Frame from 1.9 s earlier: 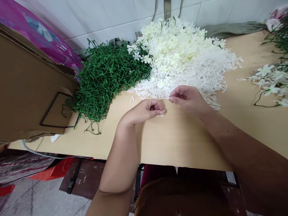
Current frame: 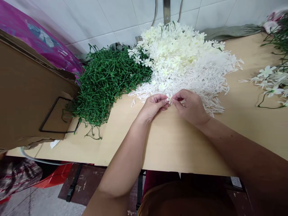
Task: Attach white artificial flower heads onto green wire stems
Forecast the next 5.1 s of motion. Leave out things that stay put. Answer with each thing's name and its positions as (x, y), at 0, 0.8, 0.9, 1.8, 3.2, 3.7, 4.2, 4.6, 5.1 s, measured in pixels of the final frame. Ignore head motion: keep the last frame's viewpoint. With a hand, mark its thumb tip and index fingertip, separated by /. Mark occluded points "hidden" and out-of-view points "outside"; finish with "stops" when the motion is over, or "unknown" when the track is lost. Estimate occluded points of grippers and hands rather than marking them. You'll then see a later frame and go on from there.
white artificial flower head: (169, 99) (170, 99) (169, 99) (170, 103) (165, 113) (165, 113) (165, 112) (167, 109) (178, 101)
left hand: (175, 100)/(167, 99) (174, 99)/(166, 101) (175, 99)/(166, 102) (175, 103)/(169, 107) (90, 58)/(93, 57) (110, 79)/(110, 72) unknown
right hand: (173, 100)/(173, 103) (167, 105)/(172, 100) (167, 104)/(172, 103) (165, 106)/(173, 104) (167, 111)/(168, 113) (167, 111)/(168, 114) (166, 111)/(167, 113) (167, 108)/(168, 110) (177, 100)/(178, 100)

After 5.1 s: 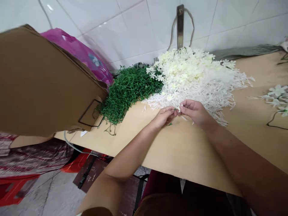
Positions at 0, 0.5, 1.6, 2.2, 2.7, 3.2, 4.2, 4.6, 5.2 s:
white artificial flower head: (179, 110) (176, 109) (175, 112) (178, 110) (177, 110) (177, 111) (176, 117) (181, 127) (181, 127)
green wire stem: (169, 123) (162, 119) (163, 125) (165, 123) (168, 123) (168, 123) (157, 126) (163, 133) (163, 133)
left hand: (179, 110)/(174, 114) (174, 111)/(169, 116) (178, 113)/(173, 117) (176, 111)/(175, 116) (179, 107)/(175, 115) (178, 106)/(173, 115) (176, 112)/(170, 120) (164, 102)/(165, 102) (168, 102)/(170, 95)
right hand: (177, 108)/(180, 109) (174, 109)/(178, 111) (170, 114)/(177, 113) (173, 109)/(179, 111) (173, 109)/(179, 111) (171, 111)/(178, 111) (172, 116)/(178, 117) (180, 110)/(180, 109) (179, 105)/(177, 105)

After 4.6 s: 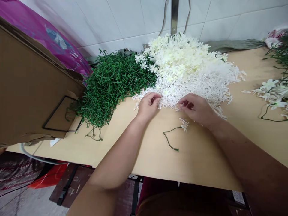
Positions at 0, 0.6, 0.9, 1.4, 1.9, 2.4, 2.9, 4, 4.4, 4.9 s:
white artificial flower head: (165, 92) (165, 92) (166, 93) (163, 91) (158, 87) (166, 92) (170, 98) (175, 100) stops
left hand: (159, 98)/(161, 98) (164, 98)/(166, 90) (162, 93)/(164, 92) (160, 91)/(161, 91) (157, 87)/(156, 85) (165, 93)/(164, 90) (168, 93)/(171, 94) (175, 102)/(176, 97) (173, 104)/(178, 95) (173, 103)/(176, 92)
right hand: (179, 107)/(178, 105) (177, 101)/(175, 101) (183, 99)/(180, 96) (185, 99)/(181, 96) (188, 96)/(184, 93) (195, 95)/(194, 96) (184, 101)/(187, 101) (182, 102)/(181, 104) (183, 103)/(182, 105) (180, 102)/(179, 105)

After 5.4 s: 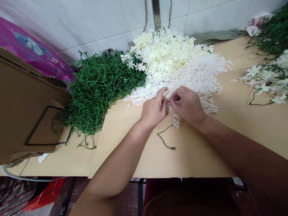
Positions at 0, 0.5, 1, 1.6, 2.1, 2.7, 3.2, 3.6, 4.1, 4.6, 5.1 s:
white artificial flower head: (176, 122) (176, 122) (176, 122) (176, 122) (176, 122) (176, 122) (176, 122) (176, 122) (180, 130) (184, 125) (175, 116)
green wire stem: (158, 134) (158, 134) (158, 134) (158, 134) (158, 134) (158, 134) (158, 134) (171, 148) (166, 136) (161, 126) (156, 114)
white artificial flower head: (168, 95) (169, 100) (169, 99) (168, 99) (169, 101) (168, 99) (170, 99) (175, 96) (172, 104) (173, 100) (174, 99)
left hand: (165, 101)/(168, 89) (166, 98)/(168, 90) (167, 98)/(166, 99) (165, 98)/(164, 101) (167, 98)/(166, 101) (167, 97)/(165, 100) (170, 102)/(165, 103) (171, 147)/(170, 144) (177, 159)/(172, 152) (174, 142)/(175, 147) (168, 102)/(162, 98)
right hand: (173, 97)/(173, 101) (172, 97)/(173, 97) (169, 99)/(171, 99) (167, 98)/(172, 101) (170, 100)/(171, 101) (165, 106)/(167, 97) (166, 99)/(174, 98) (169, 98)/(175, 100) (167, 112)/(174, 109) (168, 105)/(175, 104) (170, 102)/(175, 103)

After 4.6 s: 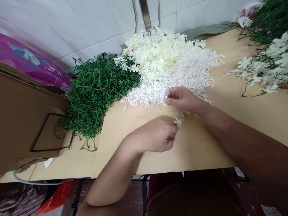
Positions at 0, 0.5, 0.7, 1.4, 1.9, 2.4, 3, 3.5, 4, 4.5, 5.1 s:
white artificial flower head: (178, 122) (170, 113) (172, 118) (165, 126) (168, 125) (163, 129) (164, 129) (169, 125) (166, 116) (168, 117) (169, 116)
green wire stem: (156, 124) (150, 113) (152, 116) (151, 116) (153, 116) (151, 118) (151, 116) (153, 116) (155, 113) (156, 113) (158, 114)
white artificial flower head: (166, 98) (165, 97) (163, 98) (162, 100) (162, 101) (163, 105) (162, 102) (162, 100) stops
left hand: (168, 139)/(170, 143) (160, 100)/(155, 97) (164, 101)/(159, 102) (165, 101)/(159, 106) (165, 101)/(158, 105) (162, 105)/(159, 106) (162, 103)/(159, 106) (163, 102)/(160, 104) (164, 97)/(159, 103) (163, 100)/(161, 100) (164, 100)/(162, 99)

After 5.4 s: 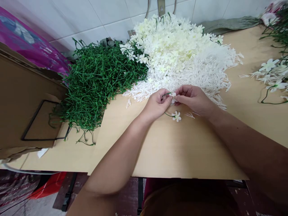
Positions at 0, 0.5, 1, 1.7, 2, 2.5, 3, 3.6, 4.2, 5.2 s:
left hand: (174, 98)/(172, 98) (173, 97)/(170, 99) (172, 97)/(171, 98) (173, 98)/(172, 99) (172, 97)/(171, 98) (173, 94)/(170, 99) (174, 89)/(167, 100) (173, 90)/(166, 102) (173, 87)/(167, 100) (172, 92)/(168, 101)

